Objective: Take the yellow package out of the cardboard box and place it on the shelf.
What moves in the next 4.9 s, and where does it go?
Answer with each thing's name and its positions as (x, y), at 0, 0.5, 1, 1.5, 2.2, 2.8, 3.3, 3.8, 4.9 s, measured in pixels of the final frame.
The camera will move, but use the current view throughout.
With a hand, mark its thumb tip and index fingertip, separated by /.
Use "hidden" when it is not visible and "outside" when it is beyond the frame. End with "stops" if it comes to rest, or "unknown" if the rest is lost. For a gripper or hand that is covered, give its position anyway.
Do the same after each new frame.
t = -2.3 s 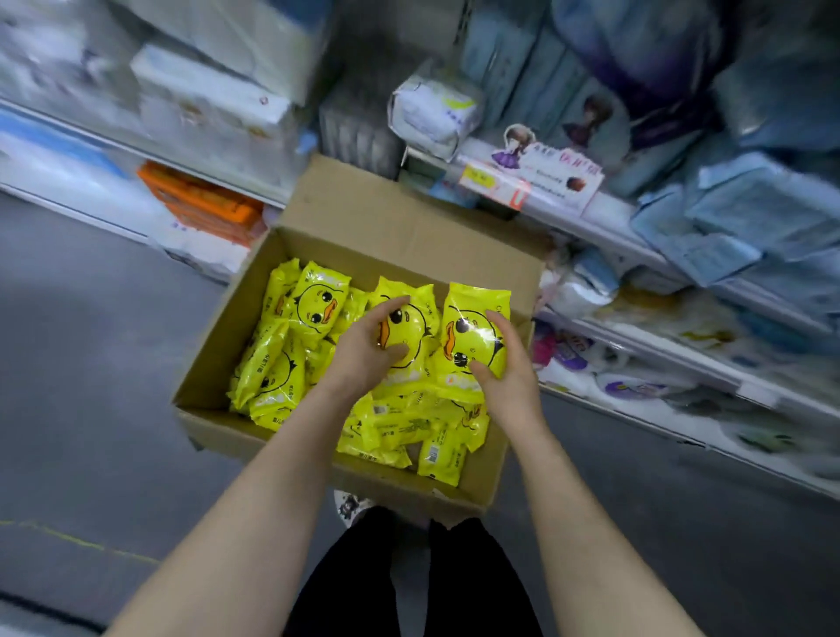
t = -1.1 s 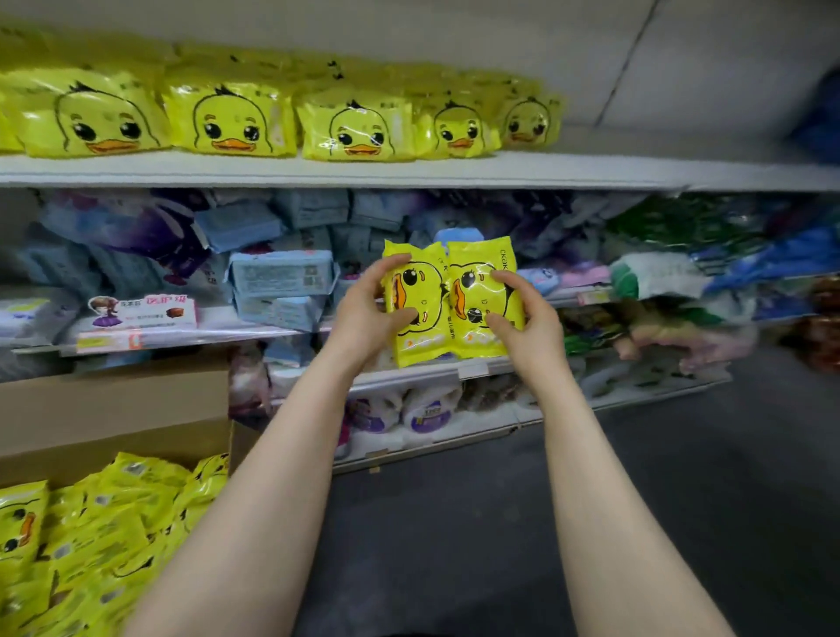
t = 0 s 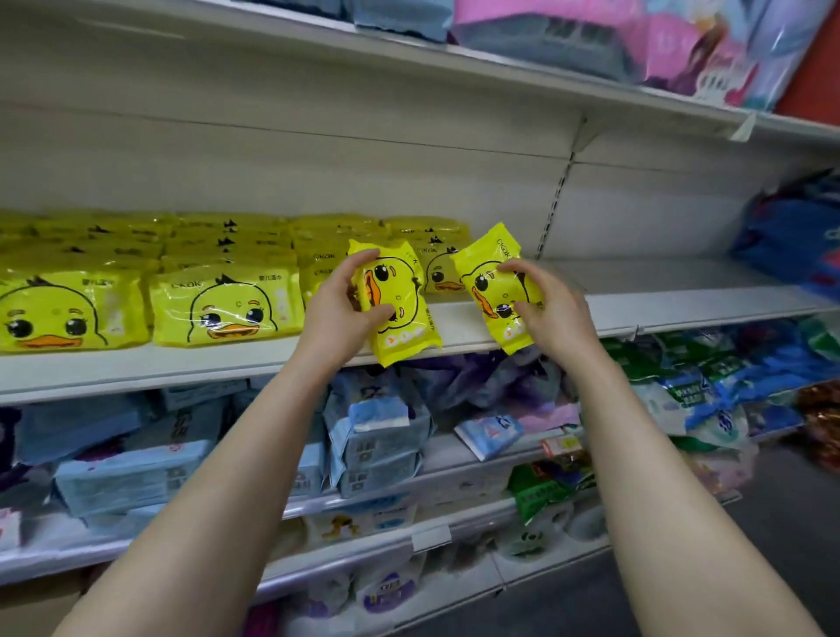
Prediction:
yellow duck wipes package: (396, 302) (401, 288) (450, 288) (487, 284) (477, 292) (476, 302) hidden hidden hidden
yellow duck wipes package: (496, 289) (450, 271) (472, 268) hidden hidden hidden hidden hidden hidden
left hand: (395, 310)/(380, 251) (395, 295)/(377, 241) (445, 294)/(423, 245) (460, 315)/(460, 285) (443, 315)/(444, 289) (237, 406)/(231, 373) outside outside outside
right hand: (522, 308)/(501, 267) (485, 274)/(447, 264) (464, 266)/(462, 254) (491, 287)/(481, 256) (476, 277)/(473, 245) (293, 371)/(264, 349) outside outside outside

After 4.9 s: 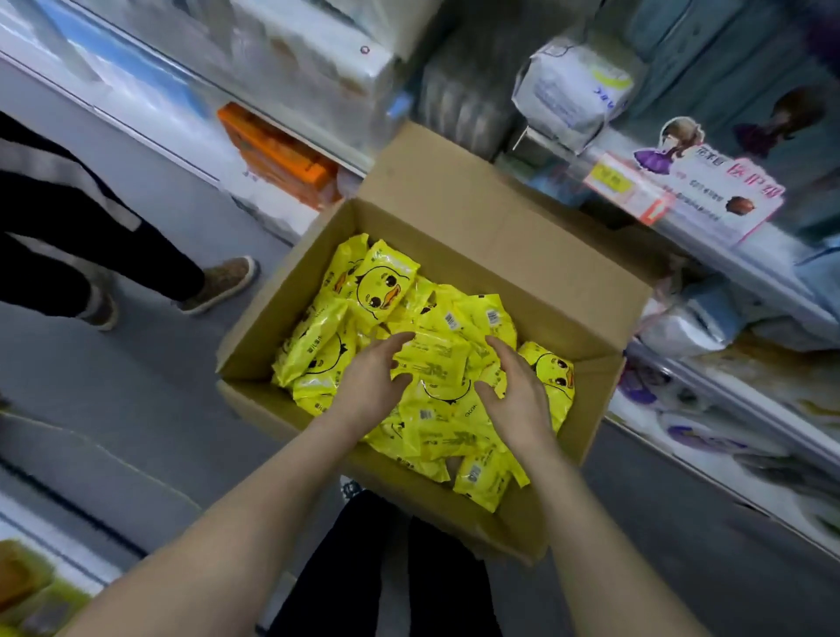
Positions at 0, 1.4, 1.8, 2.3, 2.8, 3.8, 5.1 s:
yellow duck wipes package: hidden hidden (403, 363) (418, 375) (414, 374) (426, 385) outside
yellow duck wipes package: hidden hidden (437, 372) (474, 375) (450, 393) (498, 420) hidden
left hand: (408, 375)/(412, 330) (424, 368)/(378, 330) (407, 380)/(381, 328) (399, 388)/(398, 328) (421, 391)/(388, 334) (422, 407)/(429, 363) unknown
right hand: (478, 380)/(488, 335) (440, 404)/(423, 371) (431, 374)/(455, 346) (475, 382)/(499, 379) (439, 384)/(446, 343) (513, 417)/(513, 406) unknown

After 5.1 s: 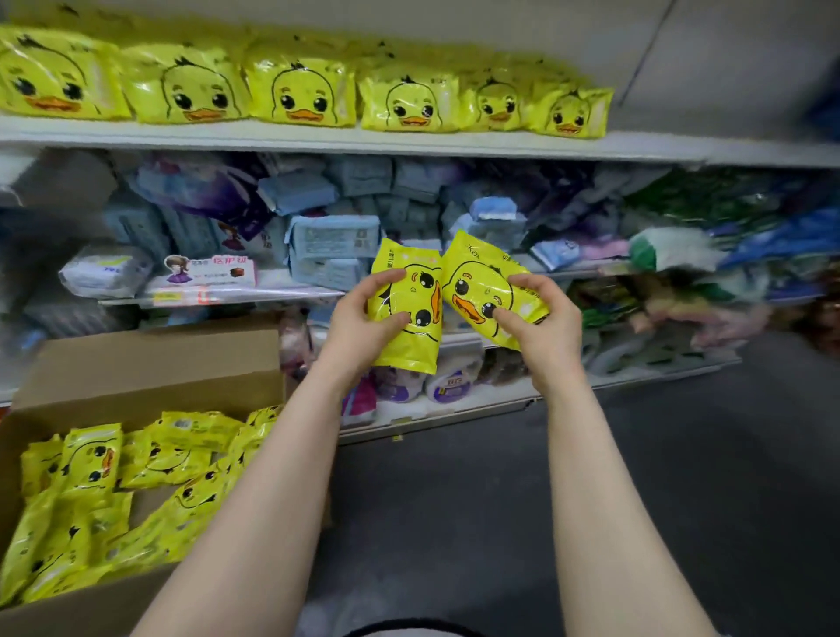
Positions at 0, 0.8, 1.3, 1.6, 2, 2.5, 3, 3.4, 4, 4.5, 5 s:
yellow duck wipes package: (409, 305) (580, 172) (618, 74) (621, 45) (619, 46) (590, 84) (594, 59) (603, 54) hidden hidden hidden
yellow duck wipes package: (488, 289) (653, 177) (673, 96) (672, 70) (677, 74) (658, 89) (609, 79) (607, 82) (635, 62) hidden hidden
left hand: (412, 320)/(409, 274) (576, 180)/(588, 140) (614, 81)/(631, 42) (616, 47)/(635, 12) (609, 52)/(636, 29) (577, 69)/(600, 67) (576, 51)/(598, 47) (586, 55)/(604, 42) (543, 52)/(552, 31) (384, 160)/(388, 130) (201, 274)/(196, 246)
right hand: (491, 314)/(507, 284) (652, 199)/(671, 169) (671, 118)/(688, 91) (672, 89)/(686, 64) (680, 94)/(689, 67) (661, 109)/(666, 85) (605, 99)/(608, 77) (608, 85)/(607, 66) (565, 56)/(559, 35) (410, 153)/(395, 138) (244, 261)/(221, 258)

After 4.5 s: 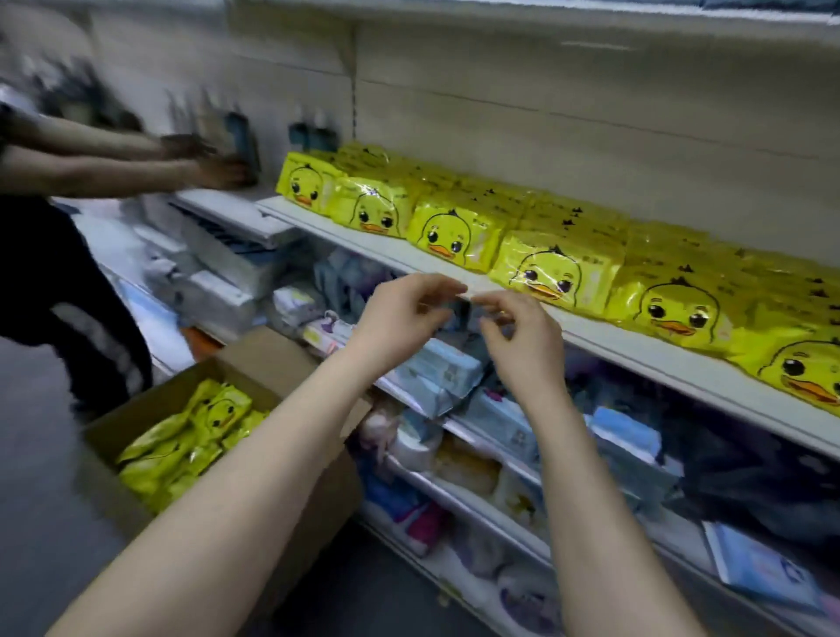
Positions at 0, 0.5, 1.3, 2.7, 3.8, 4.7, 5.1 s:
yellow duck wipes package: hidden hidden hidden hidden (226, 477) (219, 470) (212, 425)
yellow duck wipes package: hidden hidden hidden (255, 498) (233, 526) (247, 497) (246, 437)
left hand: (440, 317)/(462, 291) (261, 334)/(274, 314) (211, 379)/(227, 362) (252, 473)/(260, 472) (208, 491)/(229, 452) (212, 472)/(226, 453) (203, 431)/(219, 408)
right hand: (486, 321)/(473, 301) (305, 340)/(289, 330) (249, 374)/(234, 363) (272, 473)/(289, 469) (229, 536)/(237, 501) (250, 495)/(258, 475) (255, 441)/(264, 418)

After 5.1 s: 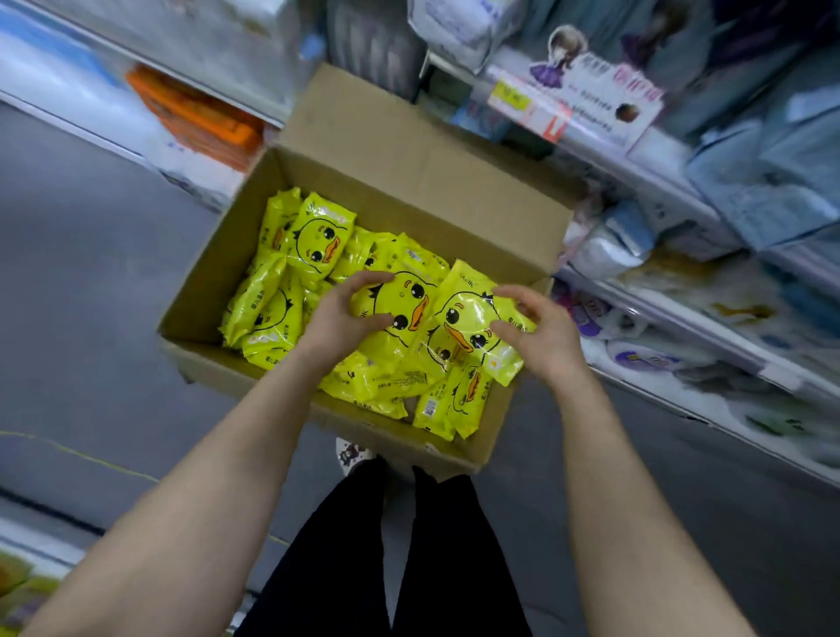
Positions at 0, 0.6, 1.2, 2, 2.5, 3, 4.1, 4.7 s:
yellow duck wipes package: (400, 309) (592, 307) outside outside outside outside outside outside
yellow duck wipes package: (475, 322) (722, 384) outside outside outside outside hidden hidden
left hand: (394, 321)/(395, 278) (566, 341)/(586, 275) outside outside outside unknown
right hand: (488, 324)/(492, 289) (697, 381)/(750, 346) outside outside outside outside outside outside

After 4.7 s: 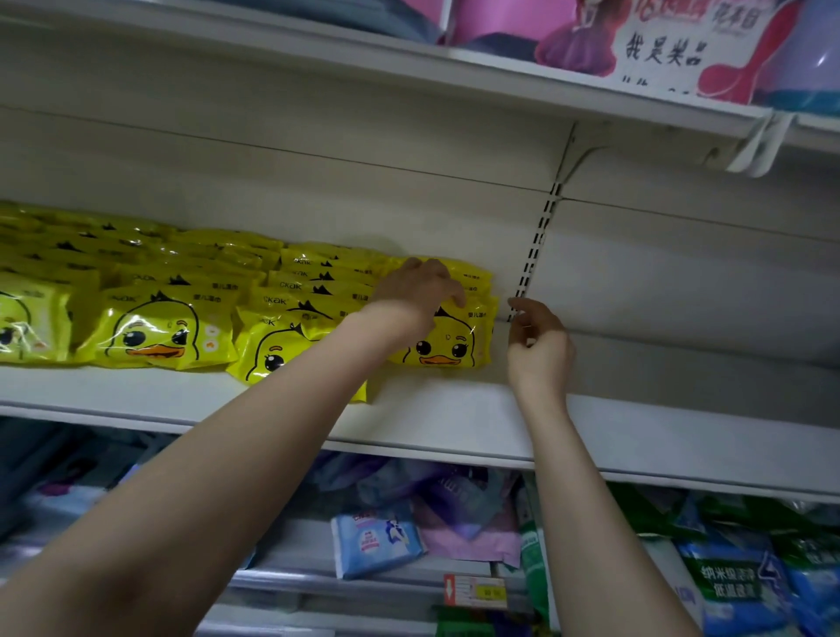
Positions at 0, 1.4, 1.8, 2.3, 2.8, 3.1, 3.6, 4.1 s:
left hand: (420, 311)/(461, 296) outside outside outside outside outside outside outside
right hand: (521, 325)/(509, 302) outside outside outside outside outside outside outside

